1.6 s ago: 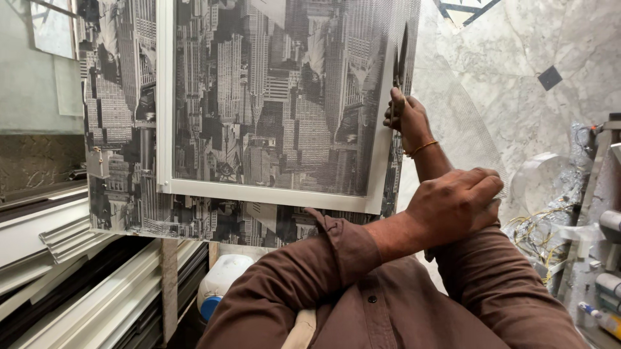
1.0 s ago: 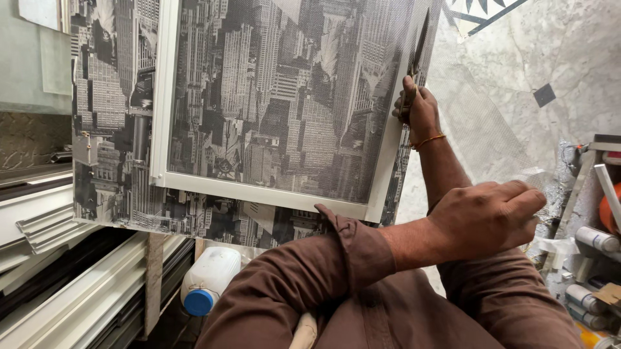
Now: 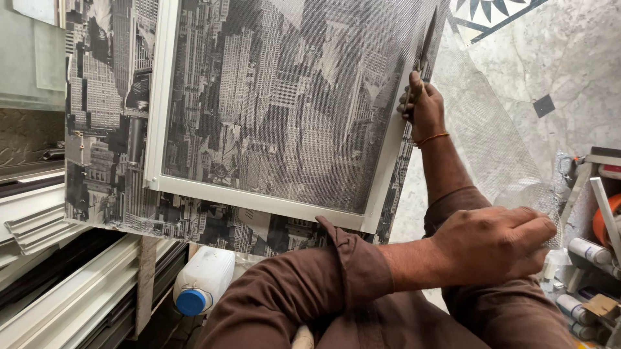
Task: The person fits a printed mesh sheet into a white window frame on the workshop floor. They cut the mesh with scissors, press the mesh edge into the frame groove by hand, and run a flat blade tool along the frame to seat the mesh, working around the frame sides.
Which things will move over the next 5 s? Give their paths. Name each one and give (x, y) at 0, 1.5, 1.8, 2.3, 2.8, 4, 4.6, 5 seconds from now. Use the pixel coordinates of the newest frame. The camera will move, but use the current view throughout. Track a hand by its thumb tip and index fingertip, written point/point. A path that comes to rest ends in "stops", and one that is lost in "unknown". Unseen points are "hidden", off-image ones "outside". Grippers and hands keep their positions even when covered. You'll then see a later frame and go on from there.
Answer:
large brass-handled scissors: (421, 64) (429, 27) (427, 28) (433, 8) outside (464, 225) (554, 116) outside
long translucent mesh strip: (500, 145) (513, 123) (517, 119) (530, 118) (543, 112) (472, 193) (595, 179) outside
left hand: (545, 253)/(541, 237) (571, 258)/(565, 243) (581, 263)/(566, 256) (585, 253)/(610, 240) (586, 252)/(614, 235) (475, 201)/(474, 185) (619, 218)/outside outside
right hand: (415, 70)/(409, 89) (425, 32)/(419, 53) (418, 35)/(416, 52) (424, 9)/(423, 28) outside/(428, 1) (462, 224)/(455, 236) (548, 131)/(546, 125) outside

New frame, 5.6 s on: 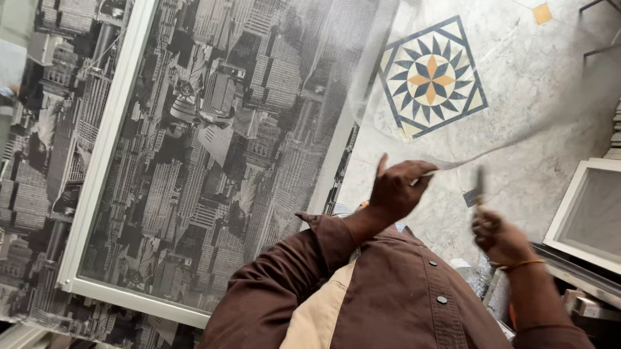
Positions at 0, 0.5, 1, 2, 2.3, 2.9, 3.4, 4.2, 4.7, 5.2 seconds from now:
large brass-handled scissors: (479, 199) (379, 186) (356, 134) (353, 132) (361, 118) (364, 104) (366, 97) (370, 79) (377, 59) (375, 52)
long translucent mesh strip: (451, 166) (485, 151) (494, 157) (493, 182) (505, 185) (514, 191) (526, 195) (539, 196) (569, 187) (596, 180)
left hand: (431, 176)/(432, 168) (462, 161)/(472, 153) (468, 164)/(475, 162) (472, 185)/(475, 185) (481, 184)/(487, 184) (487, 192)/(496, 189) (502, 197)/(515, 194) (513, 198)/(525, 194) (549, 196)/(552, 197) (567, 185)/(578, 185)
right hand: (484, 210)/(479, 214) (408, 226)/(403, 230) (359, 145)/(350, 163) (342, 144)/(339, 156) (354, 127)/(345, 143) (354, 112)/(349, 129) (358, 108)/(351, 125) (360, 86)/(358, 103) (367, 65)/(362, 85) (364, 54)/(360, 75)

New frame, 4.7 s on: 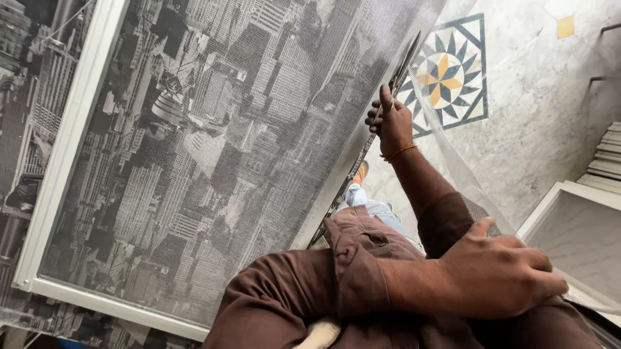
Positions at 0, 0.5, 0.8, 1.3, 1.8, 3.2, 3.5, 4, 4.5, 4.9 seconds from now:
large brass-handled scissors: (397, 80) (397, 72) (393, 74) (384, 78) (398, 65) (421, 36) (419, 37) (428, 24) (430, 16) (434, 12)
long translucent mesh strip: (571, 291) (601, 297) (571, 232) (439, 145) (529, 142) (594, 121) (587, 125) (608, 133) (603, 133) (602, 132)
left hand: (549, 295)/(550, 293) (570, 293)/(581, 293) (540, 244)/(553, 230) (414, 126)/(413, 127) (479, 120)/(483, 121) (519, 125)/(529, 120) (516, 127)/(528, 121) (531, 132)/(544, 126) (535, 134)/(544, 129) (534, 137)/(545, 130)
right hand: (386, 86)/(375, 103) (385, 73)/(375, 92) (377, 74)/(371, 92) (366, 82)/(360, 100) (387, 75)/(374, 91) (413, 46)/(398, 68) (407, 46)/(395, 67) (417, 35)/(405, 57) (419, 27)/(407, 50) (424, 20)/(409, 47)

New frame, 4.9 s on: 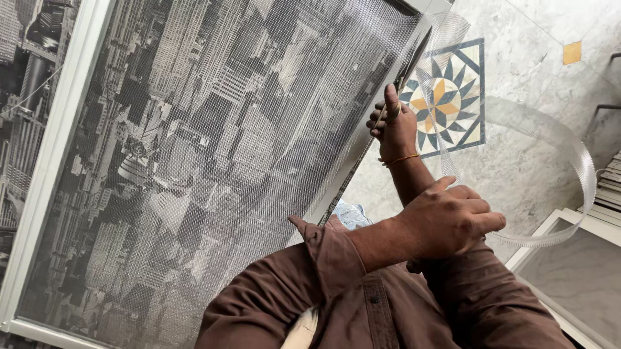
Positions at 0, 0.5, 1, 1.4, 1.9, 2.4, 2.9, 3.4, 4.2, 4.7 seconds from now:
large brass-handled scissors: (403, 78) (399, 85) (406, 73) (412, 82) (421, 55) (426, 47) (427, 46) (445, 37) (430, 318) hidden
long translucent mesh strip: (548, 238) (559, 249) (559, 254) (567, 250) (572, 246) (567, 244) (565, 225) (572, 224) (442, 182) outside
left hand: (485, 229)/(496, 224) (493, 235)/(506, 227) (502, 238)/(513, 229) (520, 240)/(535, 230) (543, 237)/(558, 231) (534, 239)/(555, 226) (543, 230)/(561, 221) (560, 233)/(575, 226) (434, 163)/(431, 164) outside
right hand: (391, 87)/(380, 107) (386, 94)/(380, 108) (390, 85)/(387, 102) (395, 94)/(393, 108) (396, 71)/(410, 94) (397, 68)/(412, 90) (396, 65)/(413, 81) (414, 50)/(426, 72) (411, 304)/(417, 327) (358, 298)/(348, 307)

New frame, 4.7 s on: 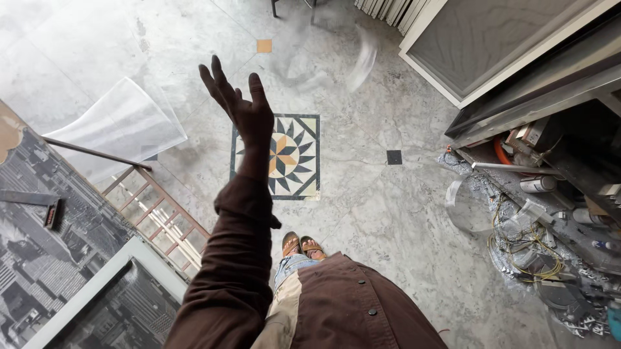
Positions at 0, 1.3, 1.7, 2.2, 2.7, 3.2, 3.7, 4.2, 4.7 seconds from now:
large brass-handled scissors: hidden (141, 335) (88, 252) (13, 257) stops
left hand: (261, 85)/(225, 65) (201, 282)/(207, 273) (179, 262)/(171, 268) (166, 248)/(151, 258) (158, 252)/(157, 259) (163, 250)/(170, 256) (172, 258)/(171, 264) (166, 262)/(173, 260) (183, 264)/(182, 264)
right hand: (409, 307)/(417, 322) (218, 268)/(213, 269) (147, 209)/(143, 211) (109, 225)/(100, 231) (148, 247)/(146, 250) (159, 253)/(150, 248) (160, 248)/(156, 261) (167, 258)/(153, 266) (161, 257)/(152, 265)

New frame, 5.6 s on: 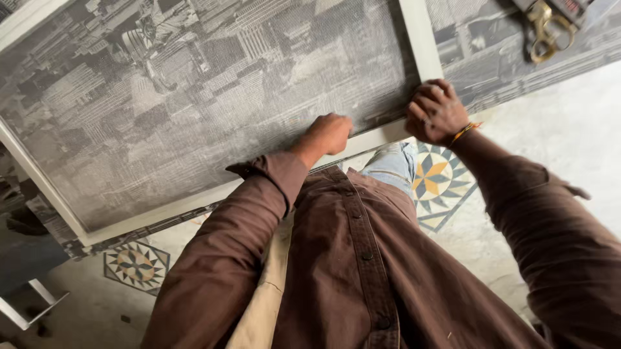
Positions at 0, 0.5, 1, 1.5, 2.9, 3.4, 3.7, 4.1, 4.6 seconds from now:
left hand: (343, 132)/(347, 130) (329, 136)/(333, 138) (322, 137)/(324, 133) (307, 144)/(313, 139) (275, 159)/(277, 153) (268, 170)/(268, 156) (265, 166)/(269, 157) (250, 169)/(257, 163) (232, 178)/(236, 168)
right hand: (410, 118)/(412, 107) (403, 123)/(404, 111) (335, 145)/(338, 138) (336, 142)/(340, 139) (280, 164)/(286, 159) (280, 155)/(287, 159) (282, 156)/(288, 159) (285, 154)/(292, 157) (288, 156)/(293, 156)

